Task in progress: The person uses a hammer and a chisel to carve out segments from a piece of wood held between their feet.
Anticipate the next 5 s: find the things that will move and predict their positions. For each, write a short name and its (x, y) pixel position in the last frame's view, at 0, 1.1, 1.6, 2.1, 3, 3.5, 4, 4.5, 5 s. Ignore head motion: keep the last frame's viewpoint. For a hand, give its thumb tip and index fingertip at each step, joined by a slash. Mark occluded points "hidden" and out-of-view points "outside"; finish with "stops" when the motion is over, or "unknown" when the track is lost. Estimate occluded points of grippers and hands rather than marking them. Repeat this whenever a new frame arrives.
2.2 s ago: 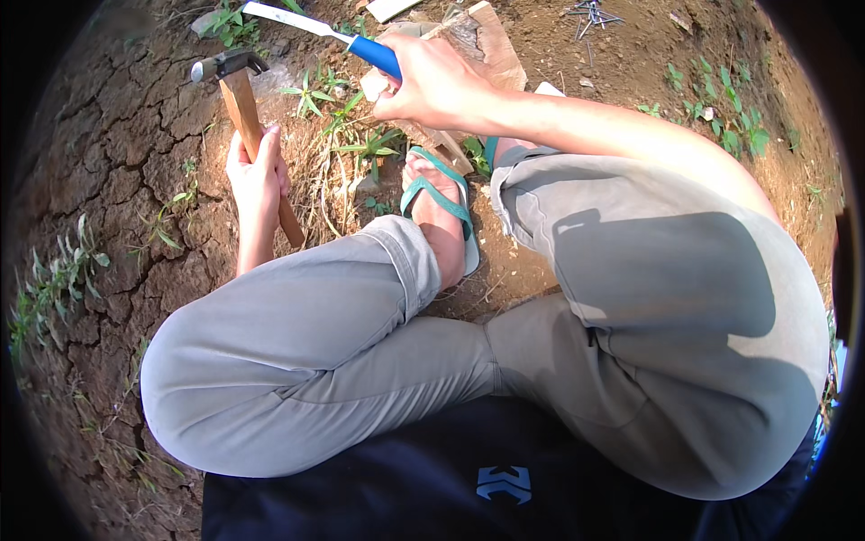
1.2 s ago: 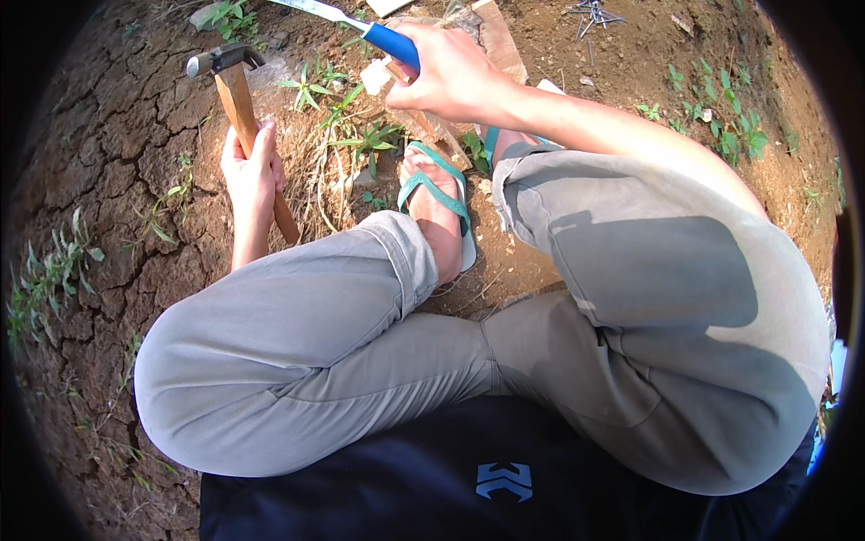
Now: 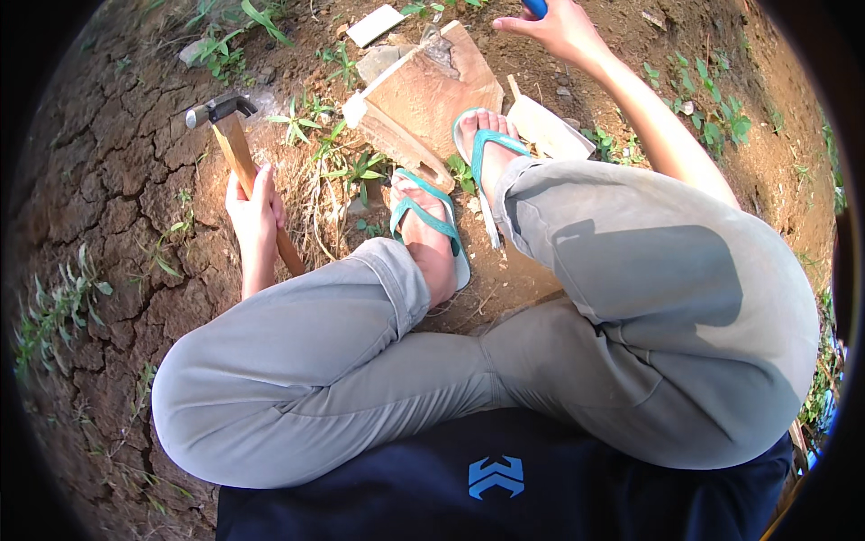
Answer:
blue-handled chisel: (535, 7) outside outside outside outside (430, 4) (373, 43) (376, 45) (410, 21)
left hand: (268, 165)/(263, 174) (260, 166)/(256, 173) (256, 165)/(252, 174) (254, 167)/(249, 178) (255, 168)/(252, 177) (265, 157)/(262, 167) (265, 157)/(262, 167) (273, 151)/(272, 159) (275, 150)/(273, 156)
right hand: (496, 23)/(534, 22) (452, 49)/(452, 3) (418, 72)/(414, 25) (423, 77)/(419, 30) (457, 21)/(471, 8) (439, 52)/(449, 32) (393, 103)/(415, 72) (384, 99)/(414, 76) outside

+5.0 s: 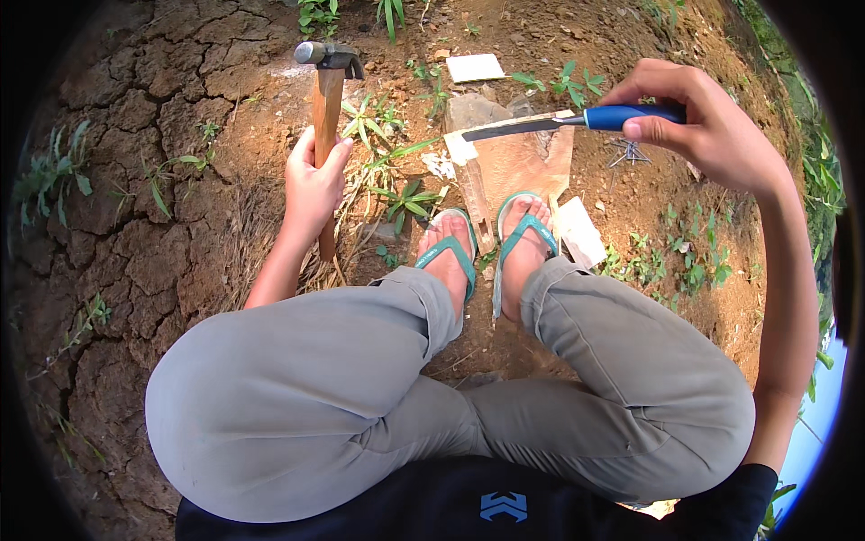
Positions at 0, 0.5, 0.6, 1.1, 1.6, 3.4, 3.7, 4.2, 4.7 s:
claw hammer with wooden handle: (324, 133) (329, 136) (330, 135) (344, 106) (369, 108) hidden (677, 63) (639, 94) (591, 138)
blue-handled chisel: (574, 120) (580, 142) (577, 141) (540, 91) (435, 38) hidden (423, 24) (488, 81) (462, 110)
left hand: (349, 139)/(341, 144) (355, 135)/(347, 141) (356, 135)/(347, 142) (367, 105)/(373, 115) (376, 38)/(405, 38) (490, 7)/(493, 10) outside outside outside
right hand: (625, 132)/(620, 110) (623, 144)/(613, 132) (619, 144)/(610, 131) (576, 42)/(590, 25) (406, 63)/(437, 39) (591, 31)/(609, 46) (652, 81)/(650, 105) (616, 96)/(619, 121) (590, 187)/(603, 175)

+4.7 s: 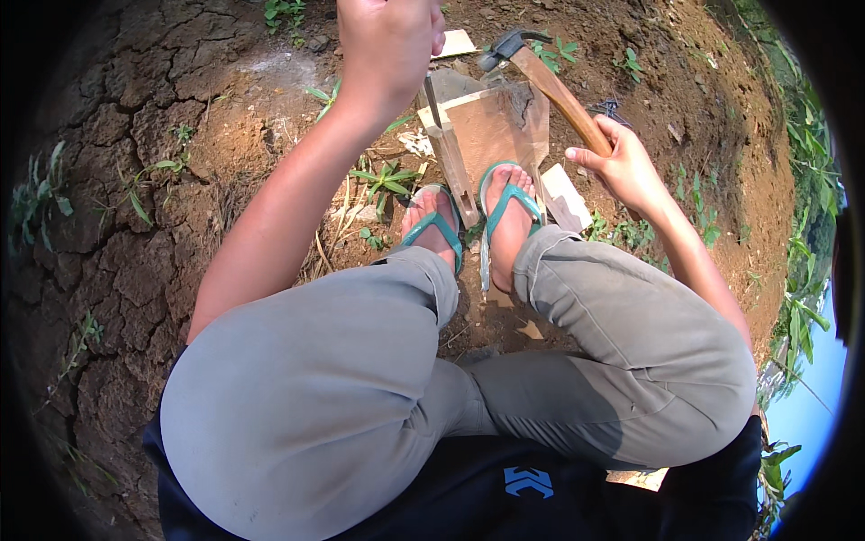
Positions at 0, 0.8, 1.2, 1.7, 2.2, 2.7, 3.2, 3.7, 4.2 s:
claw hammer with wooden handle: (565, 103) (558, 114) (559, 114) (559, 116) (608, 66) outside outside outside outside
blue-handled chisel: (427, 84) (434, 72) (429, 79) (430, 85) (432, 96) (410, 0) outside outside outside
right hand: (568, 151)/(580, 139) (563, 159)/(574, 154) (563, 159)/(575, 154) (565, 162)/(569, 152) (598, 113)/(599, 100) outside outside outside (627, 1)/outside

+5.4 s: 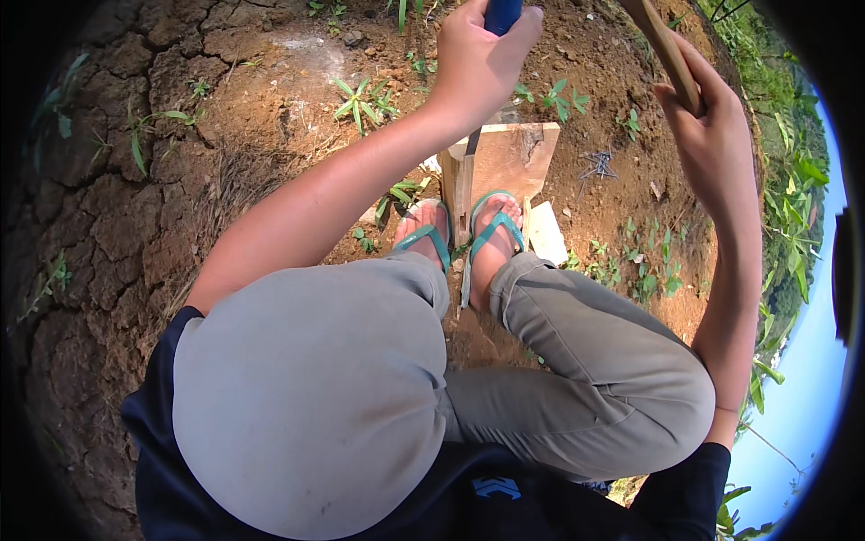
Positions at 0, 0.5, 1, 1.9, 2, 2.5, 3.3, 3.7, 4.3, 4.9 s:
claw hammer with wooden handle: (658, 34) (663, 25) (656, 31) (656, 40) (647, 37) (630, 40) (637, 37) (613, 50) (618, 43) (650, 36)
blue-handled chisel: (499, 27) (501, 26) (502, 30) (507, 36) (509, 35) (511, 37) (515, 39) (515, 43) (518, 47) (514, 40)
left hand: (536, 17)/(520, 34) (536, 18)/(522, 31) (541, 10)/(523, 32) (544, 21)/(524, 39) (547, 19)/(530, 37) (541, 23)/(531, 33) (549, 26)/(537, 34) (549, 34)/(534, 45) (552, 38)/(539, 48) (542, 34)/(531, 39)
right hand: (656, 87)/(656, 36) (665, 90)/(656, 38) (665, 92)/(657, 37) (660, 91)/(662, 41) (663, 90)/(666, 41) (658, 103)/(650, 51) (654, 102)/(652, 53) (657, 114)/(643, 55) (654, 114)/(645, 55) (658, 103)/(652, 50)

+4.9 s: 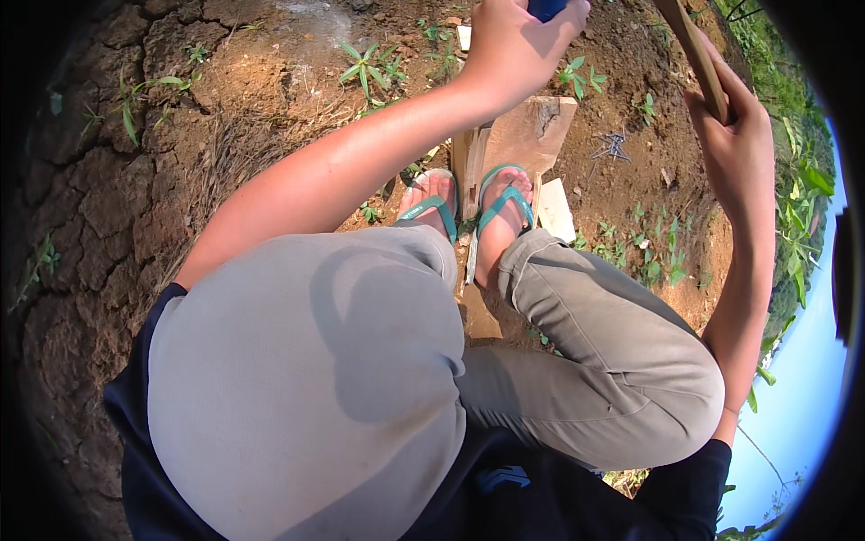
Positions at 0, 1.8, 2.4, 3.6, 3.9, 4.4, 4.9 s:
claw hammer with wooden handle: (683, 27) (724, 90) (668, 61) (686, 65) outside outside (688, 81)
blue-handled chisel: (543, 12) (514, 22) (509, 24) (507, 31) (511, 29) (510, 32) (513, 42)
left hand: (574, 9)/(562, 13) (569, 13)/(538, 20) (560, 14)/(534, 24) (560, 23)/(535, 32) (561, 26)/(536, 33) (562, 29)/(535, 36) (545, 29)/(521, 37)
right hand: (686, 94)/(683, 41) (733, 137)/(697, 36) (708, 129)/(674, 49) (716, 145)/(687, 51) (719, 145)/(691, 54) (711, 140)/(686, 55) (712, 151)/(685, 59)

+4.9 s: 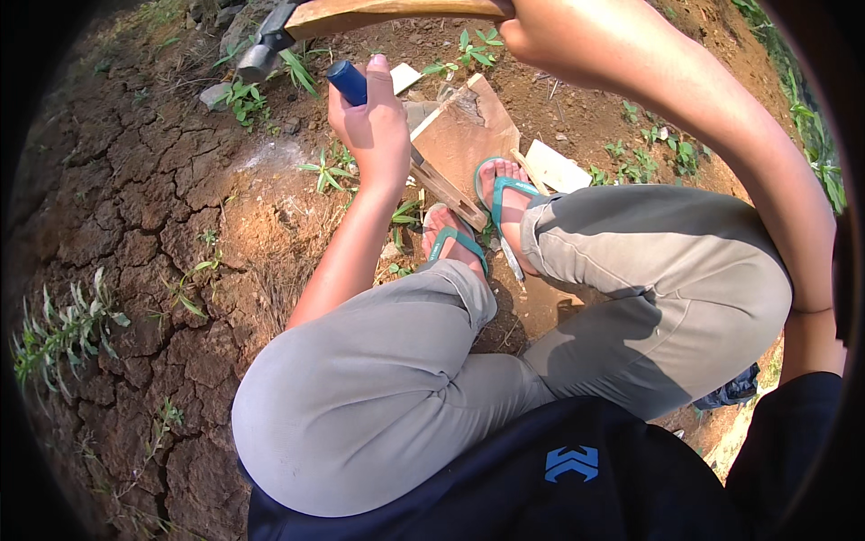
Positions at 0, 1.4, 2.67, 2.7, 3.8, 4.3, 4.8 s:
claw hammer with wooden handle: (419, 7) (433, 28) (414, 37) (426, 52) (405, 29) (411, 52) (411, 59)
blue-handled chisel: (357, 95) (361, 100) (347, 122) (350, 120) (349, 126) (352, 131) (350, 134)
left hand: (363, 65)/(360, 85) (379, 67)/(379, 89) (363, 81)/(362, 102) (363, 83)/(363, 104) (369, 89)/(366, 105) (365, 96)/(366, 113) (371, 96)/(366, 112)
right hand: (502, 21)/outside (514, 22)/(431, 14) (494, 41)/(432, 32) (496, 44)/(433, 34) (489, 51)/(437, 45) (477, 65)/(438, 64) (488, 59)/(442, 58)

